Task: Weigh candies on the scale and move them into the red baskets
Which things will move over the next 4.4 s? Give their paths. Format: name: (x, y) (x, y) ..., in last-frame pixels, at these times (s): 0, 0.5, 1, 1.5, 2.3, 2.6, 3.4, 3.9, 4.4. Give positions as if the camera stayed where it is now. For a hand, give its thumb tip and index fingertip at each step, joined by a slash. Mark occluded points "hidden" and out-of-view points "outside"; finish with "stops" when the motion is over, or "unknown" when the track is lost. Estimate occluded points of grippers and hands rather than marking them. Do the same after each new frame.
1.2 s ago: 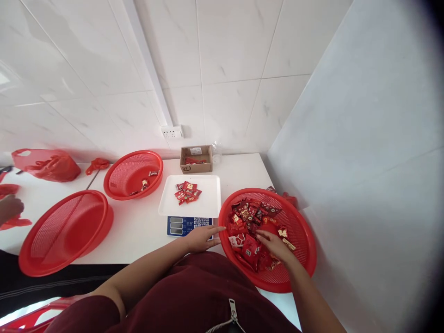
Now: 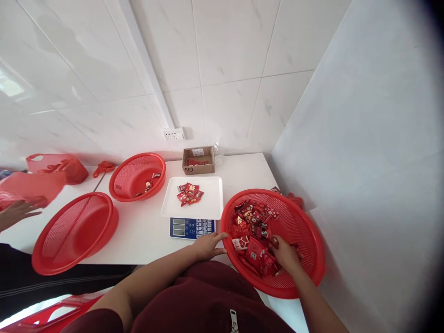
small red plastic basket: (137, 177) (137, 177) (137, 177) (137, 177) (137, 177) (137, 177) (136, 176) (133, 185) (134, 194)
small orange-red candy: hidden (264, 234) (183, 222) (172, 204) stops
long dark red candy packet: (275, 242) (280, 233) (204, 221) (188, 219) (168, 244) (177, 243) hidden hidden hidden
left hand: (227, 253)/(228, 236) (227, 250)/(228, 232) (183, 219)/(182, 229) (173, 211)/(177, 218) (164, 239)/(162, 244) (166, 244)/(165, 246) (139, 199)/(139, 194) (115, 202)/(102, 199) (106, 200)/(95, 190)
right hand: (272, 243)/(270, 236) (268, 229)/(271, 223) (195, 219)/(201, 217) (186, 215)/(192, 213) (163, 242)/(169, 243) (176, 239)/(181, 240) (223, 235)/(236, 228) (224, 238)/(232, 231) (224, 238)/(232, 231)

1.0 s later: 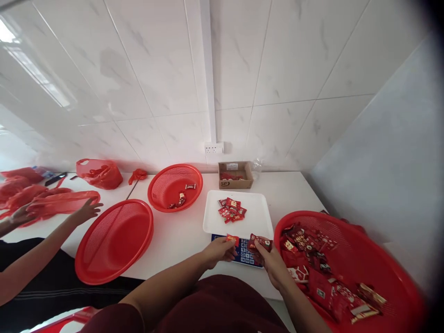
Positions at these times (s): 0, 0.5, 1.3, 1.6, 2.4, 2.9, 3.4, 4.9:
small red plastic basket: (176, 187) (176, 187) (176, 187) (176, 187) (175, 186) (169, 194) (170, 204) (175, 199)
small orange-red candy: (232, 240) (215, 219) stops
long dark red candy packet: (262, 243) (240, 238) (221, 266) (229, 265) hidden hidden hidden hidden
left hand: (238, 238)/(235, 249) (223, 227)/(224, 235) (218, 259)/(212, 264) (215, 265)/(212, 267) (178, 209)/(175, 204) (153, 211)/(140, 206) (145, 208)/(135, 197) (210, 215)/(211, 204)
right hand: (253, 239)/(254, 237) (240, 233)/(242, 232) (219, 262)/(219, 264) (230, 260)/(231, 262) (276, 261)/(288, 255) (278, 265)/(284, 257) (278, 265)/(283, 258) (276, 260)/(280, 251)

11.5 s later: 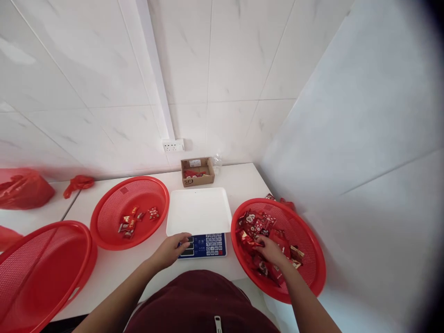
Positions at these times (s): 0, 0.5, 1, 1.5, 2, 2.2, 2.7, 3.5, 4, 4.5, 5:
plain red square packet: hidden hidden hidden hidden hidden (223, 220) (197, 209) (191, 210) stops
red packet with white lettering: hidden hidden hidden hidden hidden (227, 238) (203, 224) (188, 229) stops
red packet with white flower pattern: hidden hidden hidden hidden hidden hidden hidden (239, 237) (217, 223) (207, 217) (207, 217)
red packet with yellow lettering: hidden hidden hidden (275, 236) (250, 239) (237, 241) (244, 243) (239, 246) (205, 249) (206, 243) (202, 226)
small dark red candy packet: hidden hidden hidden hidden hidden hidden hidden hidden hidden (216, 253) (202, 250)
left hand: (188, 244)/(192, 237) (200, 255)/(202, 245) (208, 257)/(211, 247) (215, 255)/(217, 245) (236, 231)/(238, 227) (226, 222)/(229, 224) (201, 214)/(200, 212) (225, 245)/(217, 228) (211, 245)/(208, 241) (215, 248)/(211, 246) (206, 249)/(200, 247)
right hand: (259, 247)/(256, 245) (254, 224)/(260, 214) (260, 233)/(260, 229) (279, 224)/(281, 223) unknown

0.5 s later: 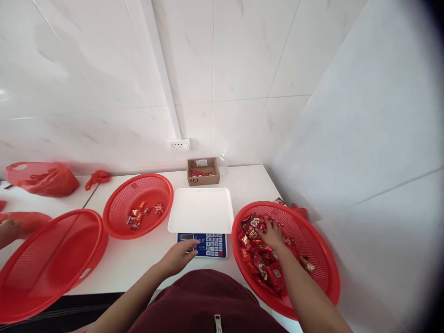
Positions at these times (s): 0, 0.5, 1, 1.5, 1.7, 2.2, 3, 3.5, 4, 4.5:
plain red square packet: hidden hidden hidden hidden (221, 219) (197, 206) (192, 207) stops
red packet with white lettering: hidden hidden hidden hidden (224, 238) (202, 221) (187, 225) stops
red packet with white flower pattern: hidden hidden hidden hidden hidden hidden (238, 238) (217, 222) (206, 215) (206, 215)
red packet with yellow lettering: hidden hidden (281, 242) (250, 242) (236, 242) (243, 245) (238, 247) (203, 247) (204, 241) (202, 224)
small dark red candy packet: hidden hidden hidden hidden hidden hidden hidden hidden (213, 252) (199, 247)
left hand: (196, 251)/(200, 243) (204, 255)/(209, 246) (211, 253)/(215, 244) (232, 231)/(236, 228) (224, 221)/(228, 224) (201, 212)/(201, 210) (220, 244)/(215, 227) (207, 242)/(205, 239) (210, 245)/(208, 245) (202, 246)/(197, 244)
right hand: (259, 227)/(266, 218) (264, 238)/(265, 233) (284, 229)/(287, 228) unknown

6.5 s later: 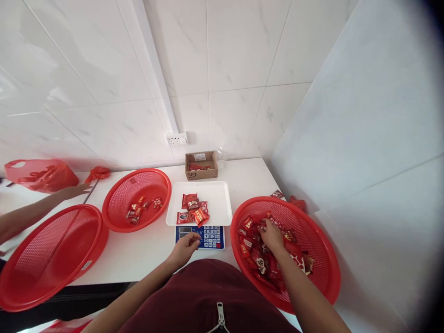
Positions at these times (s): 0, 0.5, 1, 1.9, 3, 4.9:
left hand: (201, 242)/(201, 240) (201, 242)/(201, 240) (200, 244)/(201, 241) (201, 246)/(203, 243) (202, 249)/(204, 246) (134, 223)/(129, 213)
right hand: (262, 228)/(262, 220) (270, 224)/(269, 214) (254, 230)/(247, 222) (269, 224)/(272, 225) (271, 227)/(272, 224) (248, 237)/(254, 230)

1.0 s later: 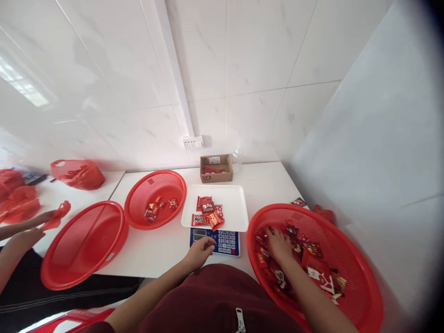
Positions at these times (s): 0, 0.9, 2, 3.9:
left hand: (215, 247)/(216, 245) (215, 250)/(218, 247) (216, 253)/(219, 250) (152, 222)/(148, 212)
right hand: (272, 239)/(264, 229) (289, 233)/(292, 235) (291, 237)/(293, 234) (266, 246)/(272, 239)

